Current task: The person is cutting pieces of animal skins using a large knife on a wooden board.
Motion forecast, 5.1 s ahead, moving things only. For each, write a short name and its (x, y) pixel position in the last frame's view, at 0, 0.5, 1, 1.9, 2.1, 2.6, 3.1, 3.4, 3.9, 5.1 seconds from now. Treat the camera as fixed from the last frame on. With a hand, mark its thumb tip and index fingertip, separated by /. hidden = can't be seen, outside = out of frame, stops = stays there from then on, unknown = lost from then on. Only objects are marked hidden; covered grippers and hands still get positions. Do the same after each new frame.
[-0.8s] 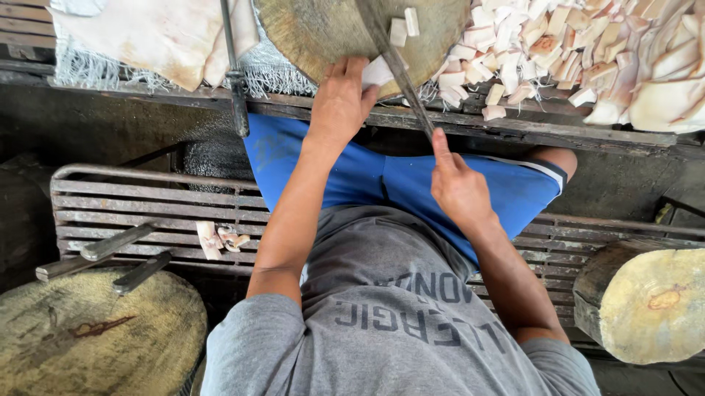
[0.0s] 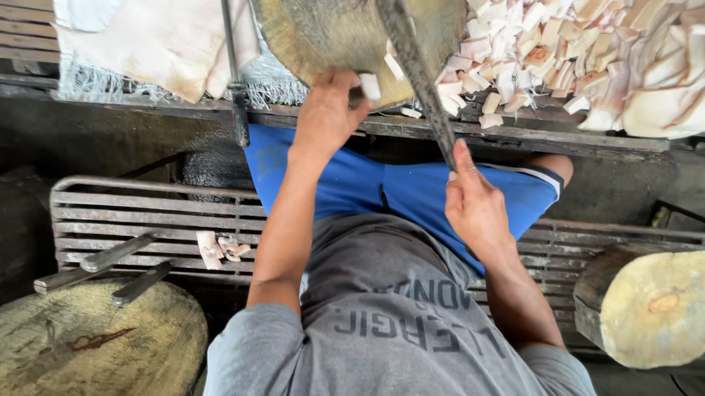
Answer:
large machete-like knife: (421, 79) (466, 78) (488, 76) (404, 83) (542, 36) (418, 61) (422, 51) (445, 36) (421, 44) (446, 51)
triangular sheet of pale animal skin: hidden hidden hidden hidden outside outside outside outside outside (376, 29)
small cut piece of skin: (369, 86) (389, 68) (392, 66) (406, 62) hidden hidden hidden hidden hidden hidden
left hand: (365, 97)/(352, 74) (390, 80)/(379, 58) (397, 96)/(360, 60) (291, 30)/(274, 26) (314, 27)/(295, 10) (339, 22)/outside outside outside outside (376, 31)/(346, 11)
right hand: (454, 172)/(462, 133) (474, 163)/(491, 126) (486, 166)/(509, 136) (467, 158)/(466, 126) (527, 96)/(554, 57) (426, 107)/(437, 80) (417, 112)/(407, 103) (413, 100)/(408, 92) (427, 90)/(419, 95) (440, 106)/(438, 98)

